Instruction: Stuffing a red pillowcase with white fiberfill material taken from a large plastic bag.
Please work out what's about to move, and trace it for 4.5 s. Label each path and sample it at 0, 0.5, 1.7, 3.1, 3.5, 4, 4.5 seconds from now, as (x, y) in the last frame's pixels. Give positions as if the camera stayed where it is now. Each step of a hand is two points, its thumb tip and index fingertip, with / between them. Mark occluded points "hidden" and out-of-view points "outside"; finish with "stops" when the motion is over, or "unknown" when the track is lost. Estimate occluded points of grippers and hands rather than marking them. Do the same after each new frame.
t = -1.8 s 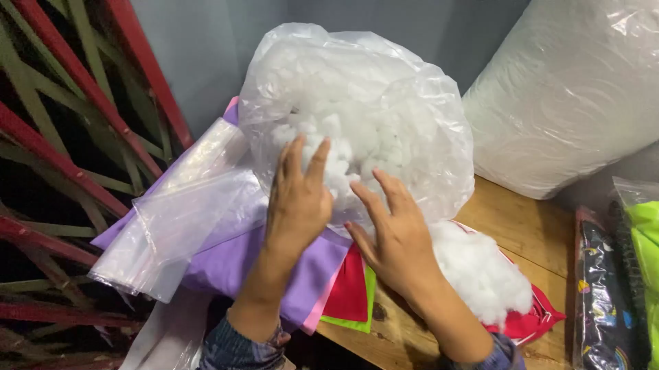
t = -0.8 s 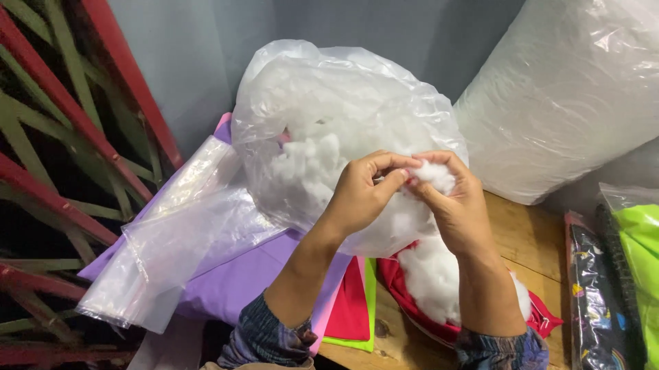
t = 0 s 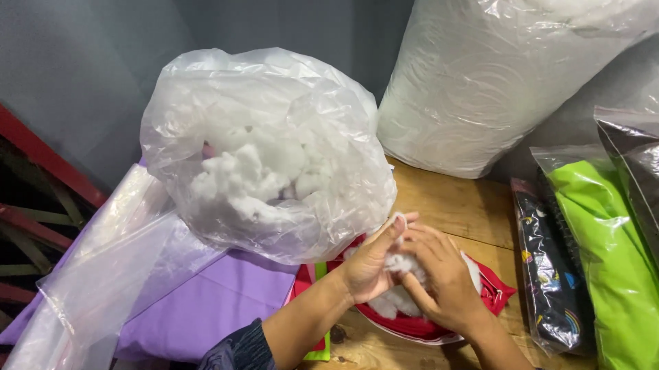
clump of white fiberfill: (402, 263) (392, 245) (405, 260) (400, 252) (390, 249) (380, 243) (388, 252)
left hand: (400, 218)/(419, 215) (414, 249)/(418, 245) (404, 264)/(418, 255) (417, 264)/(413, 242) (403, 260)/(407, 249) (398, 253)/(398, 239) (416, 261)/(408, 250)
right hand: (402, 273)/(398, 251) (455, 258)/(451, 241) (438, 269)/(427, 261) (428, 289)/(424, 254) (468, 264)/(461, 256) (455, 289)/(442, 246) (450, 303)/(437, 242)

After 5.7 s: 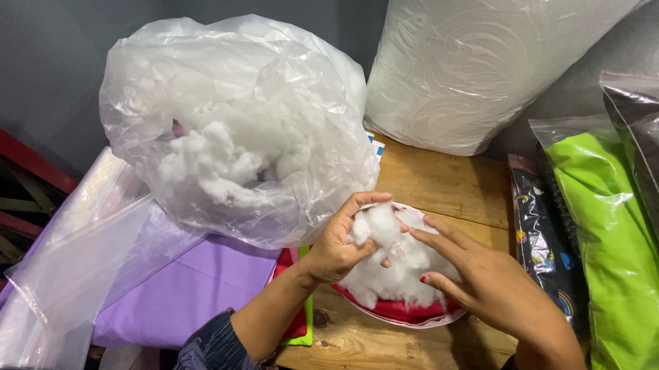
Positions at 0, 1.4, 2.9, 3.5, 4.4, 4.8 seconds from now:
clump of white fiberfill: (375, 226) (368, 235) (379, 237) (360, 224) (381, 241) (363, 228)
left hand: (384, 242)/(387, 200) (392, 252)/(396, 226) (393, 251)/(403, 228) (373, 238)/(382, 215) (388, 262)/(406, 209) (366, 248)/(391, 201)
right hand: (424, 281)/(409, 234) (459, 234)/(461, 232) (423, 254)/(422, 251) (418, 273)/(424, 267) (422, 252)/(410, 237) (460, 258)/(446, 236)

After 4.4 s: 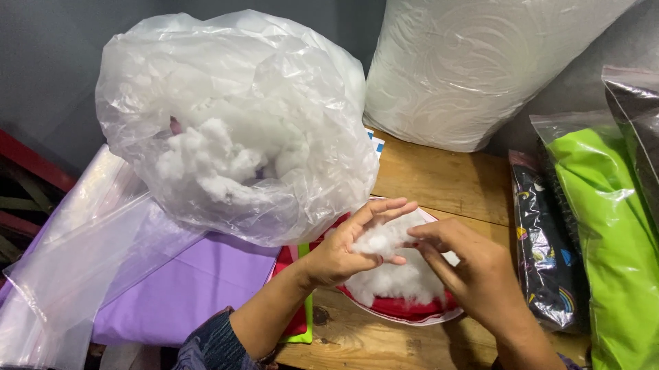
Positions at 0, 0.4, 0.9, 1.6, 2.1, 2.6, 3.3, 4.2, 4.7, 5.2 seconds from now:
red pillowcase: (405, 269) (405, 269) (405, 269) (405, 269) (405, 269) (405, 269) (405, 269) (411, 262) (424, 280) (424, 272)
clump of white fiberfill: (381, 238) (363, 225) (381, 231) (375, 232) (358, 222) (366, 230) (381, 221) hidden hidden hidden
left hand: (388, 260)/(406, 206) (366, 246)/(392, 198) (390, 246)/(396, 194) (386, 233)/(388, 242) (376, 220)/(377, 230) (390, 230)/(386, 233) (382, 223)/(379, 219) (380, 253)/(378, 247) (385, 247)/(394, 238) (397, 281)/(419, 232)
right hand: (422, 249)/(411, 234) (460, 255)/(446, 233) (447, 260)/(441, 236) (450, 240)/(450, 245) (418, 279)/(411, 259) (417, 293)/(398, 254) (446, 246)/(440, 236) (400, 279)/(402, 251) (409, 268)/(396, 232) (428, 274)/(424, 262)

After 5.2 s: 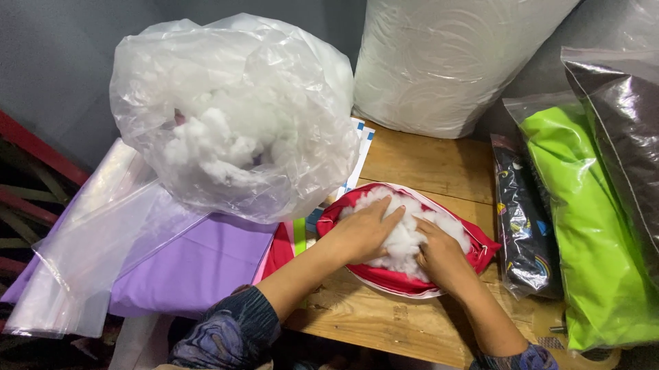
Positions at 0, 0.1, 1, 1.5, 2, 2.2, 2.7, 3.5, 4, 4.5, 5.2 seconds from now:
red pillowcase: (406, 243) (407, 244) (397, 257) (398, 257) (397, 256) (396, 259) (396, 262) (395, 250) (396, 249) (397, 247) (387, 250)
left hand: (383, 253)/(402, 209) (381, 248)/(395, 212) (382, 260)/(371, 236) (426, 267)/(409, 221) (383, 265)/(387, 232) (392, 264)/(393, 226) (392, 304)/(377, 230) (386, 272)/(385, 215) (428, 267)/(413, 214) (396, 257)/(393, 218) (361, 246)/(355, 196)
right hand: (414, 250)/(411, 240) (411, 248)/(407, 237) (391, 246)/(384, 231) (398, 248)/(394, 230) (420, 232)/(419, 222) (415, 229)/(413, 213) (416, 234)/(417, 201) (398, 235)/(392, 213) (409, 232)/(407, 206) (399, 237)/(397, 219) (384, 241)/(386, 208)

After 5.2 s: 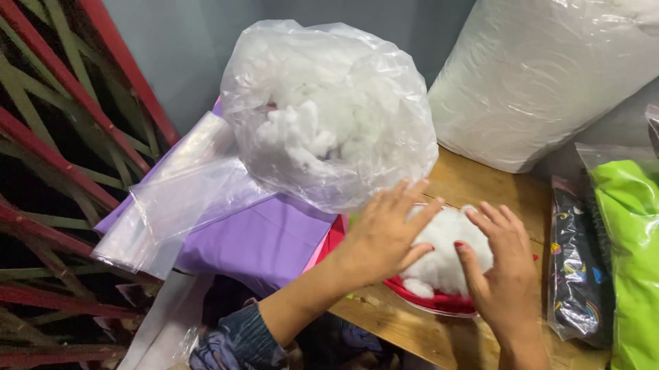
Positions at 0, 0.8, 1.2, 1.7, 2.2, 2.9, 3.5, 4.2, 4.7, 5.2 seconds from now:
clump of white fiberfill: hidden (310, 130) (348, 129) (383, 117) (374, 137) (462, 194) (447, 205) (449, 202) (439, 206) (421, 188)
left hand: (430, 246)/(437, 198) (301, 137)/(303, 124) (315, 114)/(330, 119) (337, 147)/(317, 121) (323, 135)/(326, 127) (433, 159)/(458, 184) (453, 216)/(464, 179) (451, 208)/(449, 201) (459, 226)/(459, 207) (438, 203)/(438, 183)
right hand: (459, 244)/(467, 214) (325, 135)/(319, 123) (336, 141)/(336, 115) (364, 126)/(367, 105) (358, 150)/(358, 130) (451, 206)/(450, 180) (481, 227)/(478, 183) (499, 230)/(492, 211) (493, 218)/(488, 216) (565, 230)/(557, 230)

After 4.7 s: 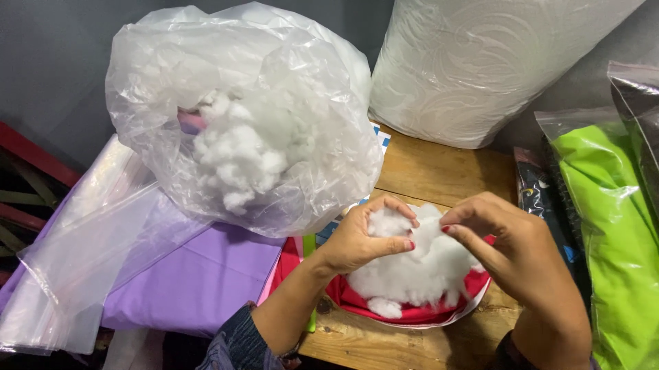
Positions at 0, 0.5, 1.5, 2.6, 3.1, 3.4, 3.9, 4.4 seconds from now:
clump of white fiberfill: (388, 223) (363, 207) (382, 225) (383, 226) (373, 217) (372, 213) (356, 221) (363, 214)
left hand: (413, 245)/(411, 221) (385, 223)/(382, 198) (404, 246)/(407, 222) (386, 235)/(392, 221) (384, 227)/(396, 203) (368, 229)/(388, 192) (348, 233)/(370, 200) (391, 224)/(385, 233)
right hand: (450, 231)/(445, 229) (532, 239)/(522, 239) (508, 222)/(514, 221) (428, 266)/(423, 235) (398, 270)/(397, 260) (403, 264)/(413, 263) (405, 259)/(397, 249) (463, 234)/(463, 233)

